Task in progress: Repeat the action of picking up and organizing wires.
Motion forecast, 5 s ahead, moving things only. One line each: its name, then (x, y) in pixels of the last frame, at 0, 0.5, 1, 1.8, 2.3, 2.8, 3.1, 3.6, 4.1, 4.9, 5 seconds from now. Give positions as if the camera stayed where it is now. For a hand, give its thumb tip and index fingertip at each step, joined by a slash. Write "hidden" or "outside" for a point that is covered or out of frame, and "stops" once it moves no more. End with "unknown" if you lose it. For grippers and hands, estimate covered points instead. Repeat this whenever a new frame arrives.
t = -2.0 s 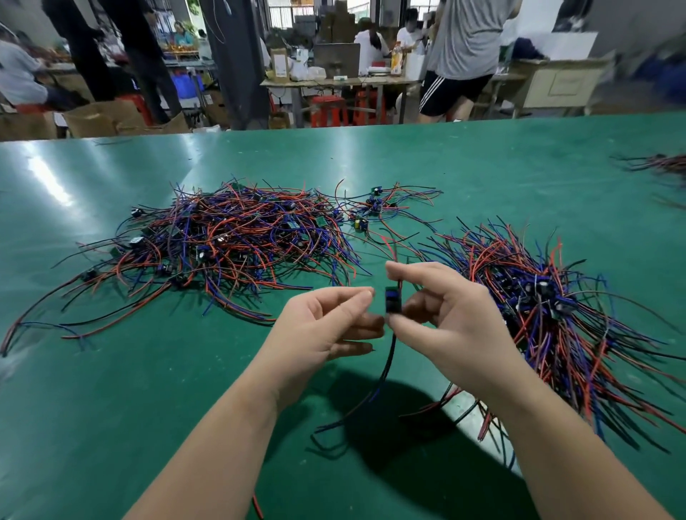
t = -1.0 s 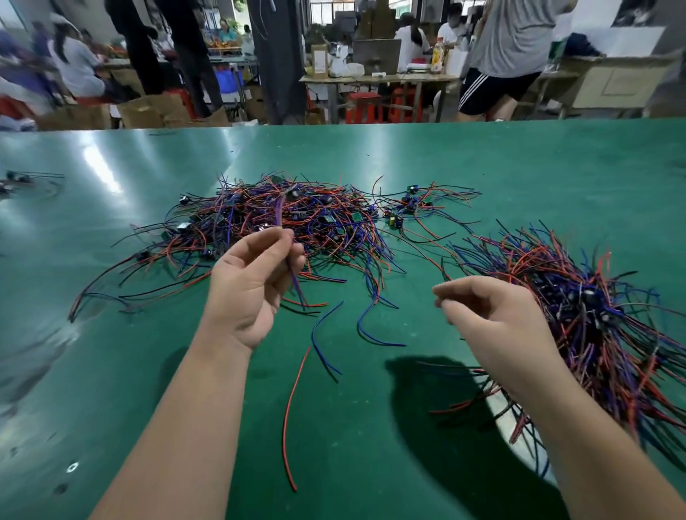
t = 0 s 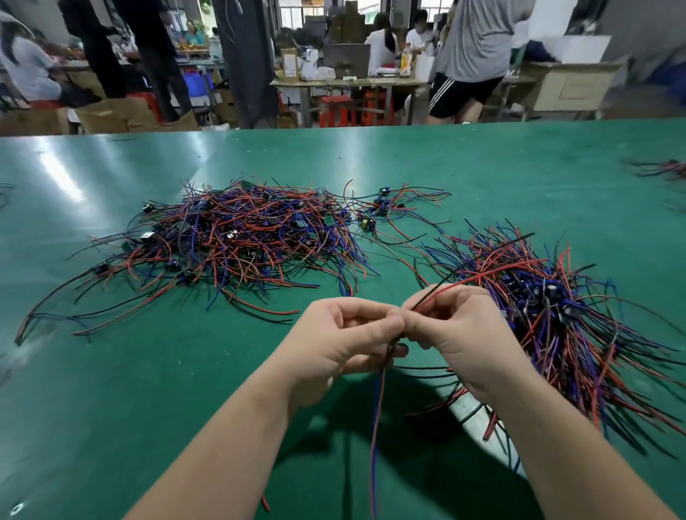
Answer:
small circuit module with colored wires: (394, 338) (406, 368) (372, 353) (410, 305) (442, 324) (424, 376) (425, 422) (394, 319) hidden hidden hidden
left hand: (414, 332)/(411, 319) (416, 384)/(421, 353) (386, 384)/(390, 349) (391, 334)/(417, 288) (402, 324)/(430, 300) (423, 387)/(418, 385) (421, 435)/(420, 422) (386, 321)/(397, 330) (289, 276)/(283, 275) (363, 313)/(385, 276) (367, 338)/(409, 324)
right hand: (382, 318)/(400, 326) (462, 255)/(460, 273) (474, 255)/(438, 275) (422, 280)/(409, 279) (426, 293)/(411, 296) (422, 283)/(420, 295) (472, 250)/(459, 265) (377, 334)/(381, 307) (445, 292)/(461, 258) (383, 322)/(384, 271) (383, 320)/(376, 292)

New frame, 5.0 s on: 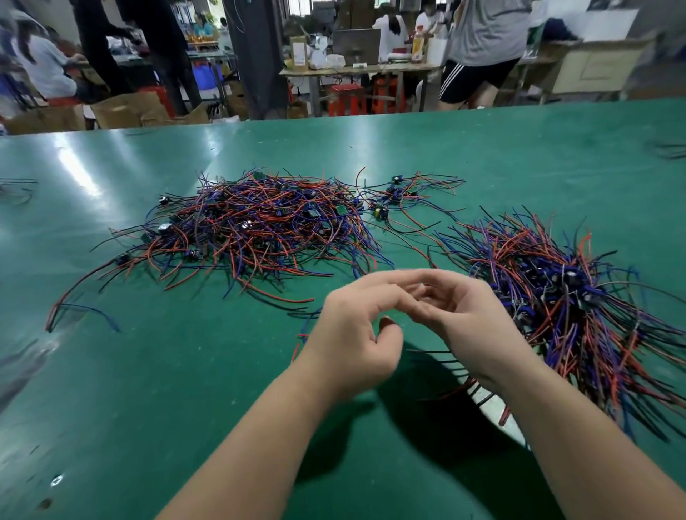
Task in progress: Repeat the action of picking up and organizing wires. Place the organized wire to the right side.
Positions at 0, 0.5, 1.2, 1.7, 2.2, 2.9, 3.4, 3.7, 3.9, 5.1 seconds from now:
small circuit module with colored wires: hidden (381, 282) (407, 291) (411, 288) (422, 305) (426, 324) (433, 381) (432, 348) (391, 278) (438, 401)
left hand: (381, 323)/(423, 309) (382, 297)/(375, 284) (398, 288)/(405, 298) (394, 288)/(405, 294) (414, 312)/(418, 315) (428, 333)/(431, 334) (438, 389)/(463, 380) (443, 370)/(443, 341) (422, 309)/(383, 284) (443, 408)/(433, 392)
right hand: (397, 306)/(390, 278) (446, 259)/(427, 246) (410, 286)/(393, 282) (419, 281)/(413, 275) (417, 288)/(415, 281) (425, 283)/(423, 281) (481, 240)/(491, 252) (491, 243)/(461, 261) (416, 300)/(407, 284) (455, 261)/(462, 260)

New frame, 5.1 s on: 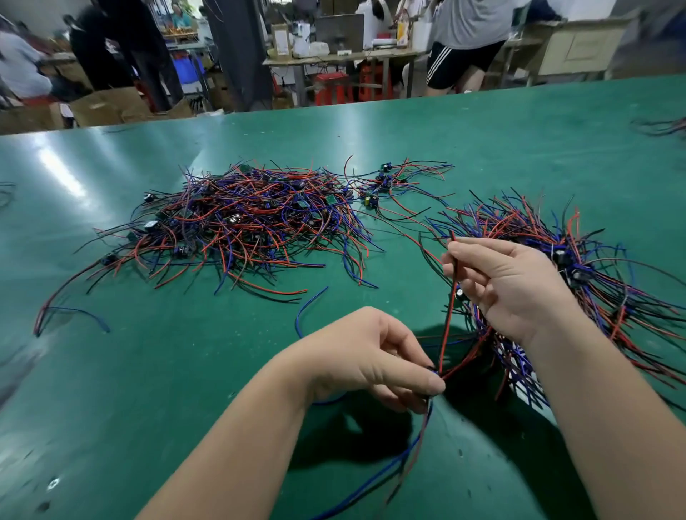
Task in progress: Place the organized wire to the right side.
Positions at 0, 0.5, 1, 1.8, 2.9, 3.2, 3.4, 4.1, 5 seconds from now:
small circuit module with colored wires: (434, 384) (404, 399) (406, 411) (407, 269) hidden hidden hidden hidden hidden
small circuit module with colored wires: hidden hidden hidden hidden hidden hidden hidden (193, 216) (328, 278)
left hand: (439, 391)/(428, 375) (407, 416)/(402, 388) (409, 425)/(401, 399) (371, 268)/(376, 281) (278, 223)/(292, 222) (300, 246)/(296, 295) (245, 235)/(244, 265) (194, 204)/(196, 201) (332, 228)/(361, 233)
right hand: (446, 245)/(452, 243) (426, 257)/(424, 254) (443, 264)/(442, 259) (398, 279)/(399, 256) (424, 279)/(412, 259) (423, 283)/(408, 275) (423, 283)/(407, 277) (420, 282)/(405, 276) (400, 270)/(377, 289)

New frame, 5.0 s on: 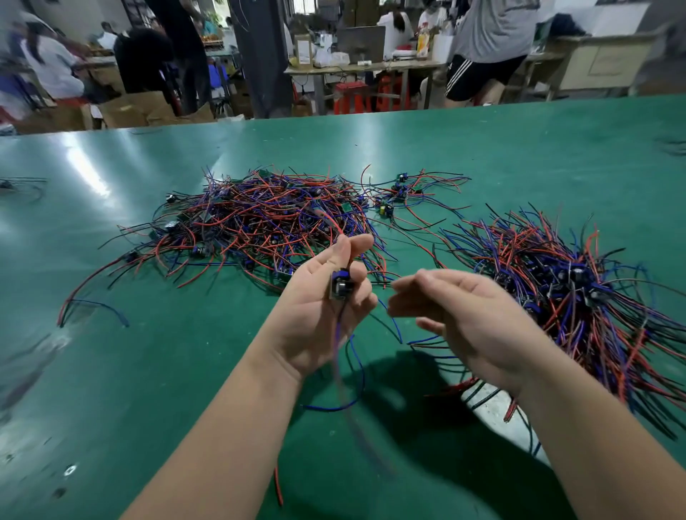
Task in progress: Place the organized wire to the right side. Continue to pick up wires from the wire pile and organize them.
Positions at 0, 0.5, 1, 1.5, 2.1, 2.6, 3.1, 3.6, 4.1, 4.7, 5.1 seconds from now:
small circuit module with colored wires: (342, 284) (385, 332) (408, 309) (415, 353) (386, 286) (444, 289) (429, 406) (396, 316) hidden hidden hidden
small circuit module with colored wires: (327, 277) (327, 277) (327, 277) (327, 277) (327, 277) (327, 277) (327, 277) (327, 277) (321, 281) (316, 285) (326, 291)
left hand: (348, 236)/(377, 242) (414, 297)/(431, 329) (413, 302)/(419, 318) (425, 366)/(422, 357) (381, 287)/(384, 272) (427, 304)/(435, 286) (445, 402)/(443, 387) (403, 305)/(396, 307) (344, 277)/(339, 268) (320, 283)/(303, 288) (334, 294)/(324, 283)
right hand: (413, 280)/(389, 297) (411, 295)/(392, 301) (415, 294)/(409, 295) (465, 256)/(462, 255) (432, 279)/(426, 279) (440, 267)/(434, 258) (464, 261)/(459, 259) (407, 295)/(414, 271) (491, 291)/(475, 242) (444, 297)/(425, 278) (445, 292)/(424, 281)

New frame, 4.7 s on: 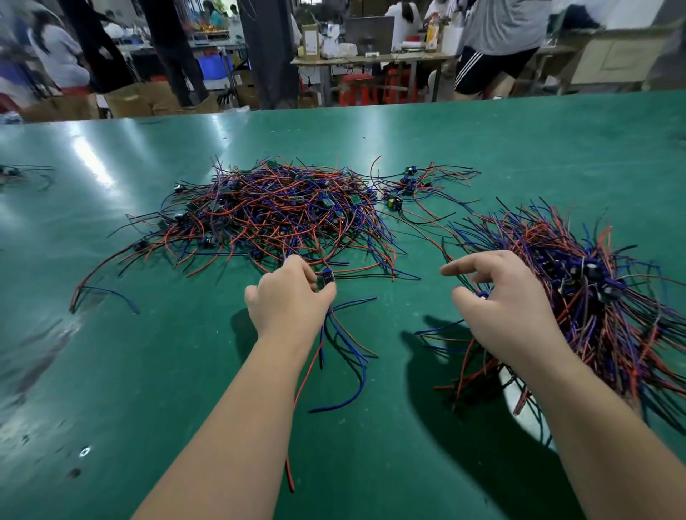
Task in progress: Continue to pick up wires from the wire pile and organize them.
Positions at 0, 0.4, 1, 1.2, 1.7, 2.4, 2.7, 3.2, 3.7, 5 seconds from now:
small circuit module with colored wires: (326, 277) (336, 283) (433, 295) (435, 302) (433, 357) (397, 260) (411, 261) (434, 285) (455, 321) (432, 277)
left hand: (330, 274)/(313, 279) (343, 285)/(334, 275) (438, 321)/(442, 306) (446, 305)/(435, 314) (440, 369)/(424, 360) (389, 272)/(405, 259) (424, 268)/(400, 266) (437, 285)/(437, 282) (458, 334)/(454, 326) (420, 279)/(423, 290)
right hand: (456, 290)/(437, 271) (457, 285)/(437, 273) (436, 278)/(418, 278) (429, 286)/(420, 285) (506, 230)/(508, 233) (456, 256)/(439, 256) (411, 287)/(416, 268) (435, 274)/(430, 280) (490, 233)/(493, 236) (427, 291)/(427, 270)

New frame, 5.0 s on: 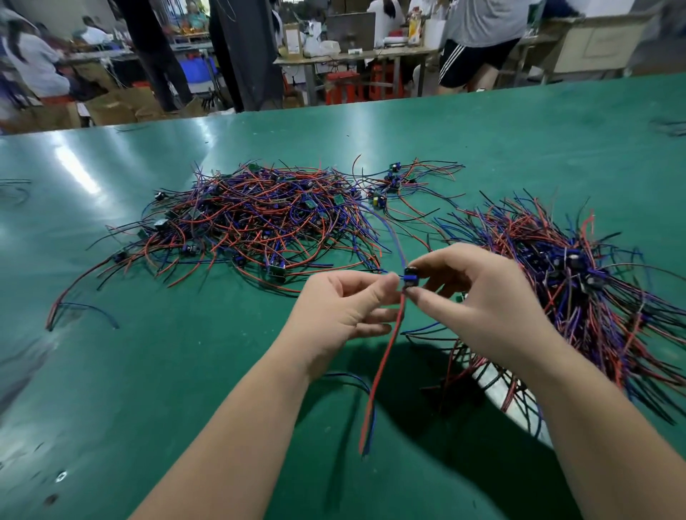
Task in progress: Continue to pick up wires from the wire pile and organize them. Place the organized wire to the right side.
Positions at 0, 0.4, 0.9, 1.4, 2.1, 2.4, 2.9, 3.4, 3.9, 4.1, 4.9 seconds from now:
small circuit module with colored wires: hidden hidden (268, 235) (337, 243) (403, 286) (417, 321) (427, 358) (383, 258) (441, 282) (428, 307) (422, 350)
left hand: (399, 280)/(403, 291) (294, 280)/(282, 258) (279, 238)/(273, 216) (351, 245)/(335, 226) (415, 302)/(405, 291) (429, 335)/(414, 322) (432, 367)/(435, 350) (382, 253)/(409, 258) (414, 294)/(418, 283) (430, 302)/(419, 303) (417, 345)/(440, 345)
right hand: (408, 291)/(407, 270) (518, 249)/(523, 203) (445, 275)/(425, 266) (410, 261)/(400, 265) (410, 275)/(409, 279) (435, 255)/(441, 254) (498, 223)/(518, 240) (417, 285)/(415, 263) (438, 250)/(439, 254) (411, 280)/(419, 285) (494, 219)/(499, 237)

